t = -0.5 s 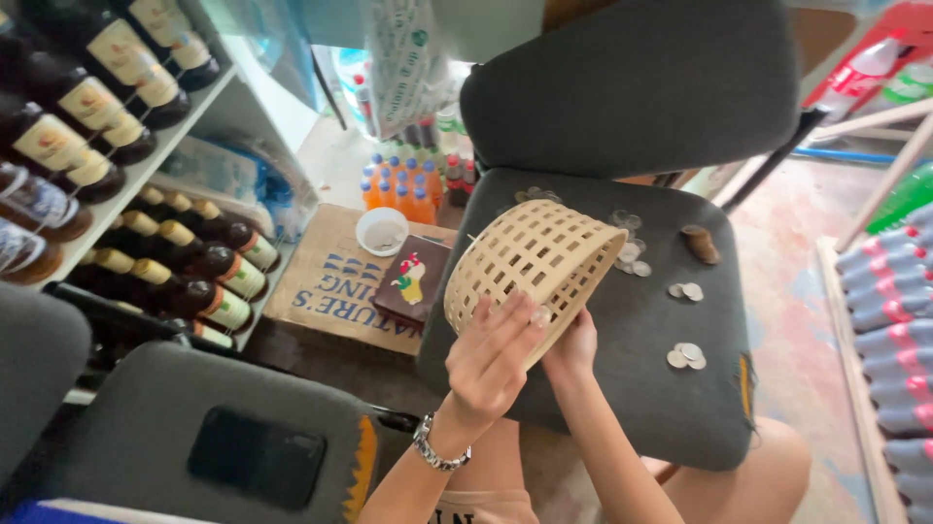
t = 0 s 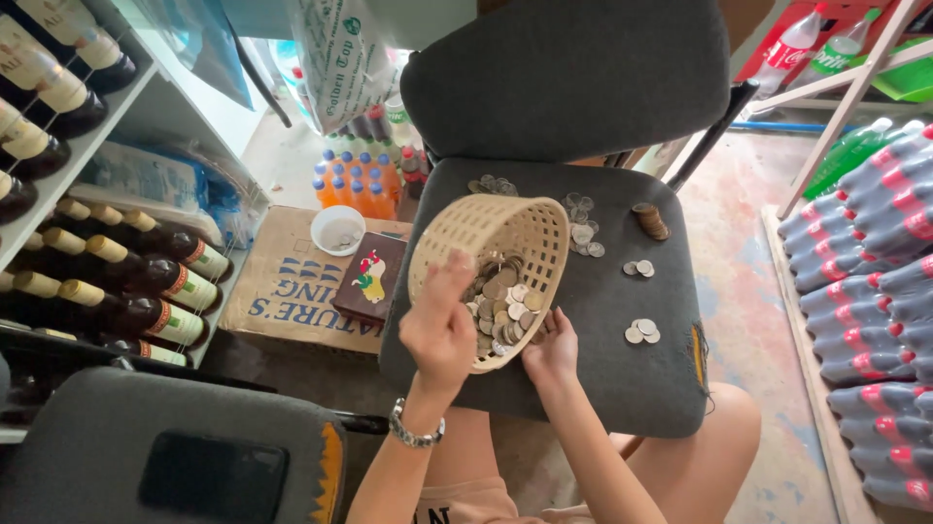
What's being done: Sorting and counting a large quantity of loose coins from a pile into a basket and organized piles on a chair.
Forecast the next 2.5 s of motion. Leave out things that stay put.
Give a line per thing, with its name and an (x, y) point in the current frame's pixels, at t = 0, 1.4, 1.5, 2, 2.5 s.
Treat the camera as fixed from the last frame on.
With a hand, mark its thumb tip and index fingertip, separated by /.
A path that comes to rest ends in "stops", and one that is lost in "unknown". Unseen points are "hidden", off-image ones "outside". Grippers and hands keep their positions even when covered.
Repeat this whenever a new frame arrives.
beige woven basket with coins: (491, 281) (398, 299) (397, 298) (404, 297) (404, 292)
left hand: (449, 289)/(474, 266) (333, 317)/(308, 265) (331, 314)/(312, 260) (343, 314)/(330, 260) (347, 301)/(337, 246)
right hand: (559, 309)/(540, 299) (668, 174)/(613, 168) (667, 171)/(625, 169) (473, 341)/(475, 329) (414, 357)/(419, 300)

